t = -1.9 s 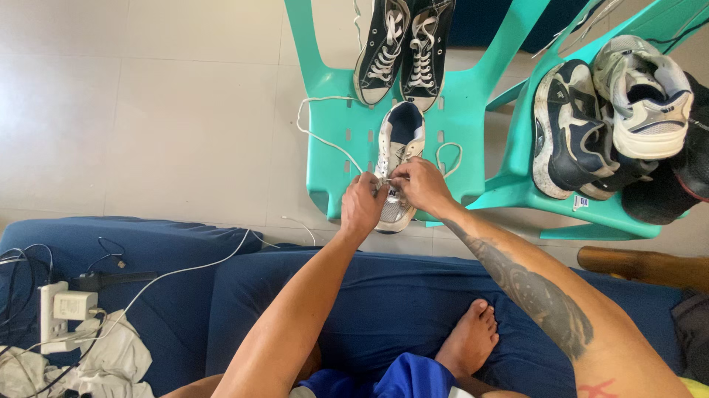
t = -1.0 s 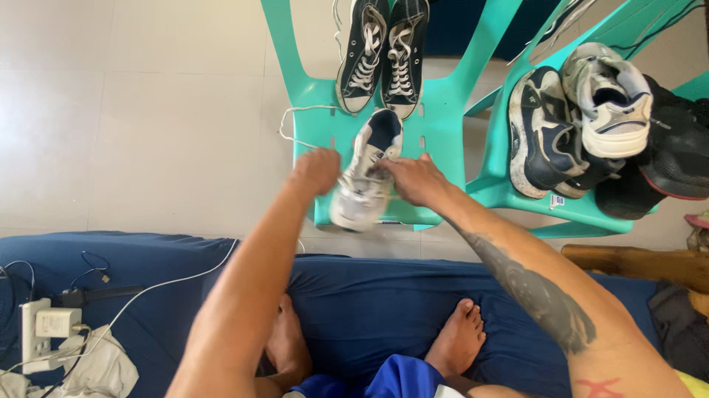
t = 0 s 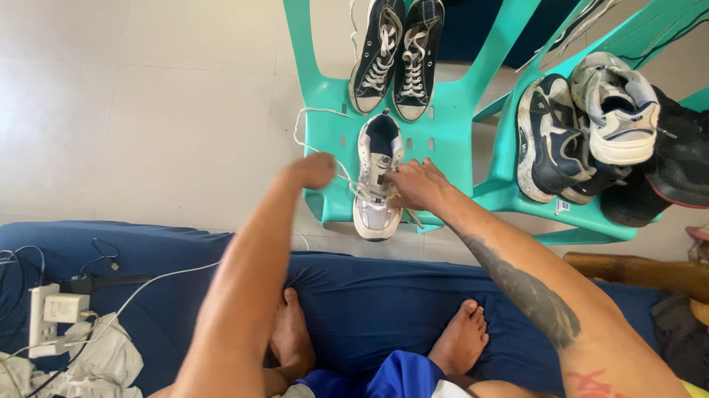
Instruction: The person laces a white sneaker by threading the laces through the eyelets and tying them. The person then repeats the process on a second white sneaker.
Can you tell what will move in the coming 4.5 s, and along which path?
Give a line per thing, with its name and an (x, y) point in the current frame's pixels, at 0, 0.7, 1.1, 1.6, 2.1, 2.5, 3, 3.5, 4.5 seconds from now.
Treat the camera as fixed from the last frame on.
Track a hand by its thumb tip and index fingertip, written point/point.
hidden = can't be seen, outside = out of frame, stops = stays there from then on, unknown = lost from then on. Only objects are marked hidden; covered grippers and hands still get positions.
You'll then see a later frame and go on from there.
white shoelace: (362, 191) (351, 183) (354, 177) (341, 179) (376, 160) (376, 160) (373, 161) (348, 179) (346, 166)
left hand: (328, 169)/(329, 168) (59, 136)/(49, 122) (126, 95)/(127, 97) (245, 95)/(242, 96) (352, 19)/(365, 14) outside/(364, 11) outside/(368, 2) (379, 2)/(384, 15) (379, 185)/(381, 184)
right hand: (391, 209)/(386, 178) (397, 212)/(395, 180) (383, 198)/(392, 177) (342, 204)/(355, 204) (383, 2)/(374, 37) (360, 19)/(367, 49) (348, 8)/(342, 26) (388, 153)/(407, 154) (396, 176)/(403, 188)

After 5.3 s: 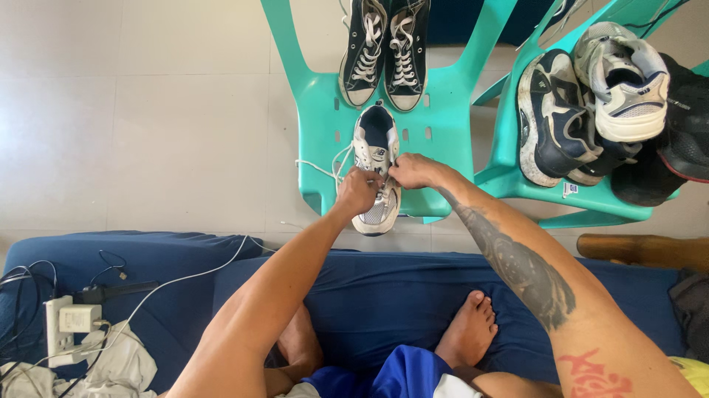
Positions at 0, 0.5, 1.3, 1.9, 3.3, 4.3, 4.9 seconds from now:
white shoelace: (341, 166) (345, 165) (353, 179) (381, 189) (380, 172) stops
left hand: (377, 183)/(380, 181) (383, 185)/(384, 181) (334, 115)/(336, 111) (405, 161)/(405, 154) (381, 105)/(393, 93) (368, 94)/(393, 83) (372, 101)/(389, 93)
right hand: (396, 181)/(398, 177) (394, 191)/(402, 190) (407, 191)/(411, 187) (399, 192)/(404, 185) (398, 192)/(401, 188) stops

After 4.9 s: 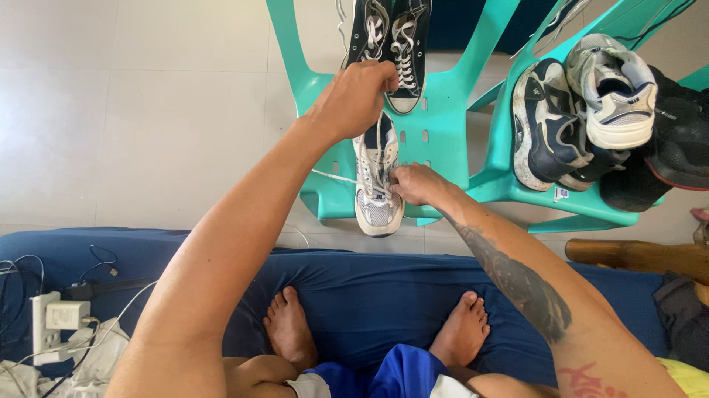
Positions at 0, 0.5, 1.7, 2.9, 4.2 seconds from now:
white shoelace: (379, 166) (358, 183) (411, 167) (412, 175) (378, 189)
left hand: (373, 97)/(390, 89) (339, 122)/(343, 111) (370, 159)/(370, 151) (353, 181)/(352, 164) (314, 149)/(305, 133)
right hand: (392, 189)/(394, 185) (390, 189)/(394, 186) (580, 84)/(579, 89) (696, 1)/(680, 14) (442, 123)/(440, 119)

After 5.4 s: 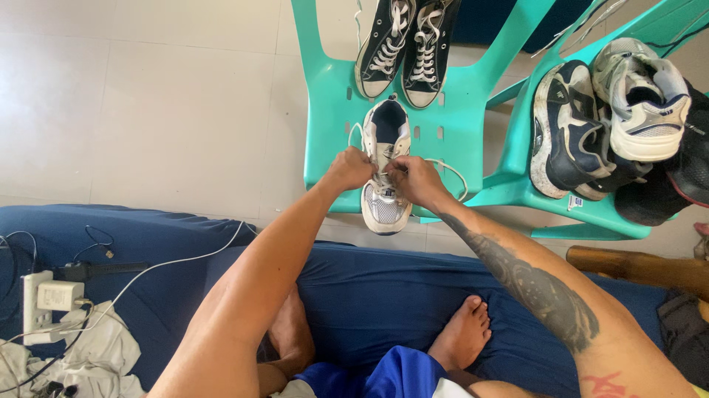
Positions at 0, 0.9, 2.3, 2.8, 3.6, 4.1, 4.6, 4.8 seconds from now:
white shoelace: (384, 179) (381, 172) (348, 157) (340, 155) (349, 162) (347, 164) (331, 151) (332, 149)
left hand: (375, 167)/(368, 171) (348, 170)/(344, 168) (142, 65)/(130, 69) (76, 61)/(70, 68) (193, 83)/(182, 79) (237, 68)/(228, 64) (224, 74)/(219, 79) (197, 38)/(199, 48)
right hand: (390, 172)/(388, 173) (406, 175)/(398, 161) (395, 181)/(387, 155) (399, 189)/(390, 160) (379, 196)/(379, 176) (373, 192)/(373, 178) (367, 184)/(365, 177) (365, 179)/(357, 167)

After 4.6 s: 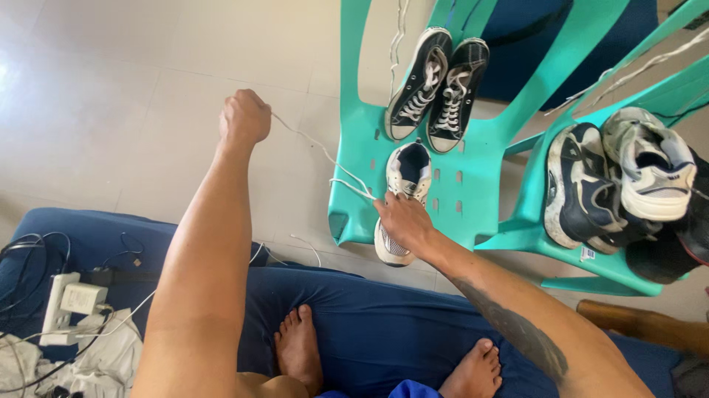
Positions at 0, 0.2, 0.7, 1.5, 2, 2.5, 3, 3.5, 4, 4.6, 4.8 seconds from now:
white shoelace: (354, 182) (358, 180) (362, 182) (413, 172) (384, 193) (363, 175) (364, 183) (362, 185) stops
left hand: (266, 104)/(261, 108) (250, 72)/(250, 80) (295, 123)/(278, 104) (411, 12)/(419, 30) (376, 39)/(381, 50) (411, 201)/(409, 200) (401, 205)/(414, 203) (408, 202)/(414, 198) stops
right hand: (386, 216)/(384, 210) (385, 212)/(378, 199) (374, 190)/(374, 193) (413, 110)/(407, 124) (413, 173)/(429, 166) (421, 193)/(434, 176) (425, 193)/(429, 174) (424, 193)/(428, 173) (420, 193)/(427, 173) (417, 199)/(428, 195) (417, 212)/(421, 214)

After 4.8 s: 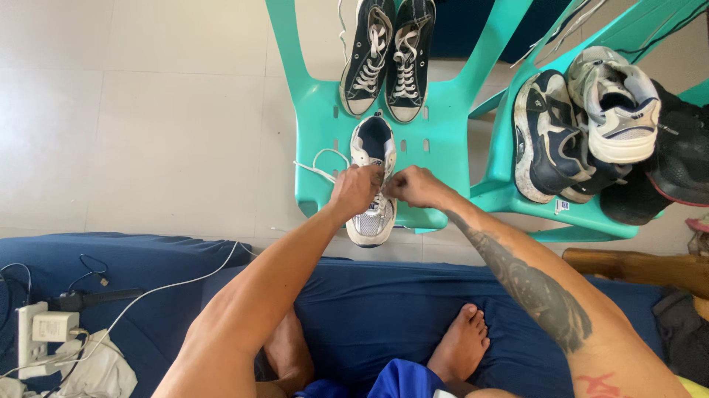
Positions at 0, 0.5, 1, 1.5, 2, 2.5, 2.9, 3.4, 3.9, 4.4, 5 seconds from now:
white sneaker with navy lining: (372, 180) (379, 182) (379, 182) (379, 182) (372, 170) (378, 168) (374, 159) (374, 169) stops
white shoelace: (330, 176) (368, 189) (373, 187) (380, 187) (379, 175) (381, 178) (376, 159) (381, 177) (375, 180) (365, 169) (365, 171)
left hand: (376, 187)/(382, 176) (316, 181)/(325, 155) (326, 185)/(319, 164) (308, 177)/(301, 181) (247, 158)/(241, 164) (222, 111)/(225, 123) (200, 159)/(192, 160) (257, 117)/(235, 108) (374, 174)/(353, 166) (360, 171)/(356, 167) (358, 171)/(355, 166)
right hand: (388, 192)/(394, 193) (409, 192)/(412, 191) (418, 185)/(428, 191) (559, 125)/(566, 140) (679, 69)/(666, 84) (684, 48)/(674, 68) (667, 87)/(668, 104) (537, 97)/(534, 97) (404, 158)/(402, 169) (375, 165)/(373, 160) (373, 166)/(374, 168)

